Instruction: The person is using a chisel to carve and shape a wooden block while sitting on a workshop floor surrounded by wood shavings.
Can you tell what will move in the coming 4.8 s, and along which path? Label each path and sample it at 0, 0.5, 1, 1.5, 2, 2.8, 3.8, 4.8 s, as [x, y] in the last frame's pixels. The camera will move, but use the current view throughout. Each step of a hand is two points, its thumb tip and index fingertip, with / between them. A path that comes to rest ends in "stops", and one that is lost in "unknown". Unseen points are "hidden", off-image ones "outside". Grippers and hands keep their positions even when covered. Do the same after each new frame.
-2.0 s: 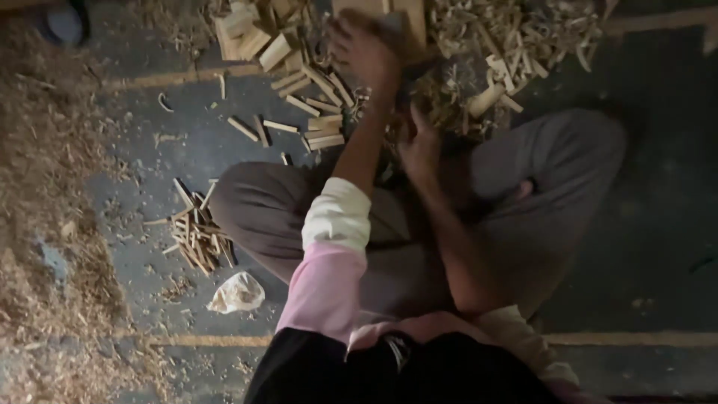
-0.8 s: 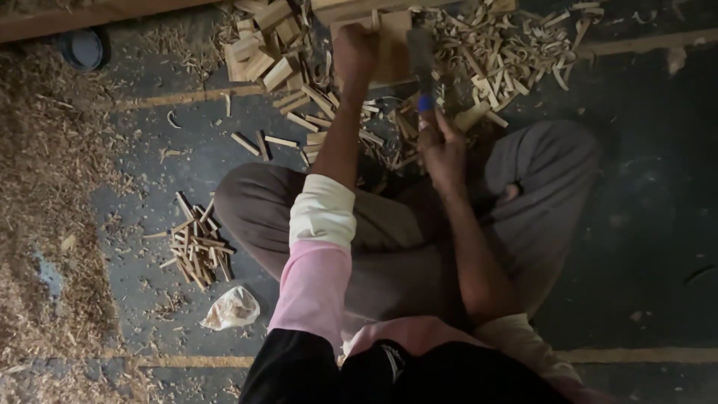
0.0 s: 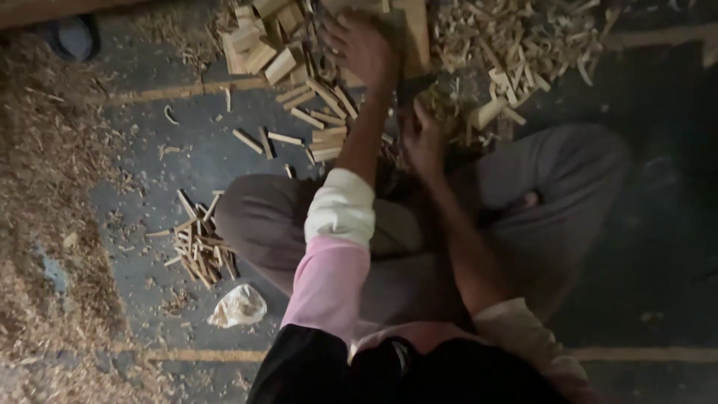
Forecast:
wide chisel with blue collar: [401, 95] [417, 72] [419, 86] [411, 96] [412, 97] [447, 89] [423, 92] [413, 100]
small wooden stick: [386, 7] outside [375, 9] [383, 6] [389, 11] [381, 13] outside [402, 15]
left hand: [386, 16]/[341, 5] [363, 18]/[349, 10] [376, 17]/[366, 19] [375, 9]/[368, 19] [392, 26]/[349, 30] [382, 22]/[371, 22] [379, 10]/[365, 11] [396, 24]/[349, 15]
right hand: [406, 114]/[413, 98] [414, 98]/[422, 82] [420, 107]/[427, 91] [414, 123]/[423, 102] [416, 121]/[425, 101] [447, 113]/[451, 95] [426, 121]/[436, 101] [412, 125]/[423, 105]

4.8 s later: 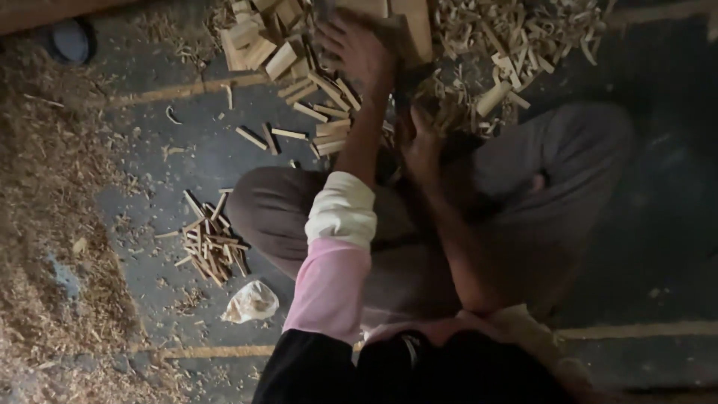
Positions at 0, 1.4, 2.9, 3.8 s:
wide chisel with blue collar: [401, 95] [417, 99] [401, 80] [415, 96]
small wooden stick: [386, 9] [362, 4] hidden hidden
left hand: [380, 18]/[332, 10] [376, 14]/[355, 24] [368, 9]/[334, 3] [369, 21]/[350, 11]
right hand: [400, 121]/[411, 101] [417, 126]/[422, 108] [403, 92]/[410, 74] [418, 117]/[411, 113]

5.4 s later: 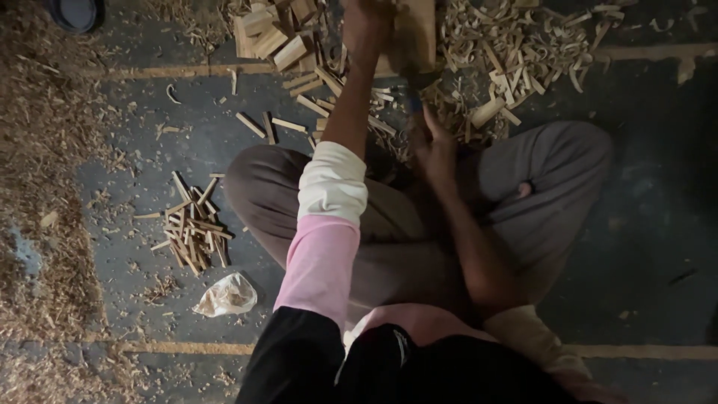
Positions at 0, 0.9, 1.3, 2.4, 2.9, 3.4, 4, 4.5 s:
wide chisel with blue collar: [413, 97] [415, 98] [401, 88] [413, 85] [407, 46] [409, 43] [409, 49] [402, 52]
small wooden stick: hidden hidden hidden outside [481, 148] [529, 193] [519, 184] [503, 172]
left hand: outside [386, 26]/[352, 14] [370, 22]/[337, 15] [433, 4]/outside [476, 159]/[503, 144] [528, 217]/[534, 191] [520, 188]/[537, 177] [514, 181]/[511, 164]
right hand: [413, 126]/[425, 101] [412, 117]/[419, 100] [398, 94]/[401, 78] [420, 110]/[422, 95] [406, 112]/[415, 99] [406, 108]/[413, 98] [407, 111]/[414, 100] [403, 112]/[412, 94]

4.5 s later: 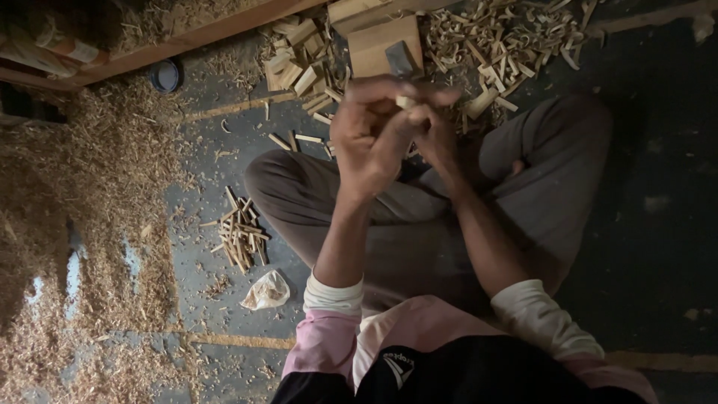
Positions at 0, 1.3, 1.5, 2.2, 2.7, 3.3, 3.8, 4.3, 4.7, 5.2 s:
wide chisel with blue collar: [404, 70] [418, 91] [458, 74] [453, 55] [433, 62] [422, 75] [423, 72] [431, 59] [441, 66] [442, 66]
small wooden stick: [405, 102] [360, 61] [328, 63] [376, 23] [393, 18] hidden hidden hidden hidden hidden
left hand: [418, 109]/[410, 94] [365, 84]/[366, 53] [336, 84]/[323, 60] [381, 32]/[378, 29] [391, 25]/[387, 36] [400, 12]/[368, 6] [398, 29]/[365, 24] [396, 35]/[374, 24] [414, 28]/[408, 27] [413, 24]/[409, 24]
right hand: [411, 120]/[420, 106] [421, 106]/[426, 98] [447, 96]/[462, 79] [451, 81]/[463, 69] [432, 90]/[439, 74] [424, 94]/[431, 86] [422, 90]/[428, 89] [430, 78]/[438, 75] [441, 84]/[446, 78] [439, 87]/[439, 85]

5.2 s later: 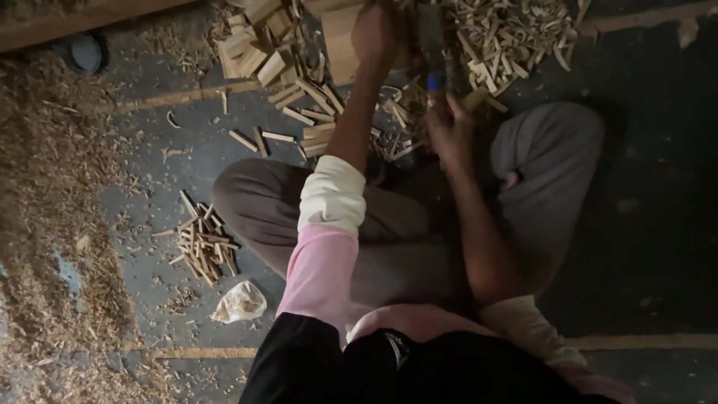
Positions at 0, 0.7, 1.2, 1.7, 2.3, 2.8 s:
wide chisel with blue collar: [433, 75] [405, 86] [406, 83] [405, 91] stops
left hand: [393, 10]/[388, 8] [386, 74]/[400, 53] [376, 65]/[401, 48] [383, 73]/[395, 56] [383, 70]/[389, 59] [187, 150]/[184, 148]
right hand: [430, 100]/[428, 94] [407, 104]/[408, 102] [411, 106]/[406, 108] [406, 104]/[406, 106] [407, 108]/[403, 109] [409, 110]/[404, 103]

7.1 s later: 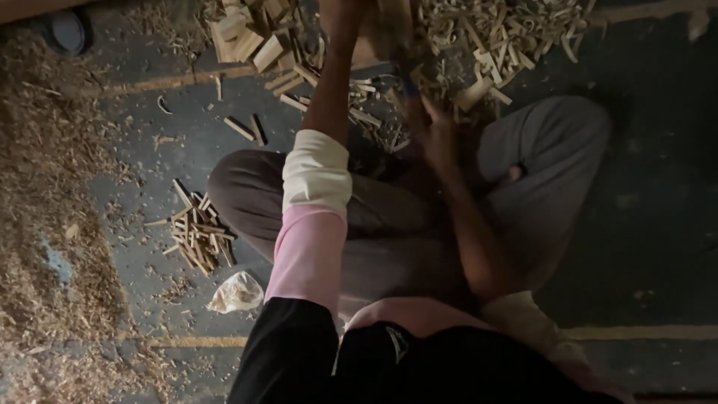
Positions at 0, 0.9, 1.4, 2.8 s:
wide chisel with blue collar: [407, 81] [415, 69] [429, 77] [427, 76]
small wooden stick: hidden hidden [383, 13] [371, 37]
right hand: [410, 112]/[415, 97] [417, 95]/[416, 87] [431, 104]/[429, 95] [423, 104]/[431, 84]

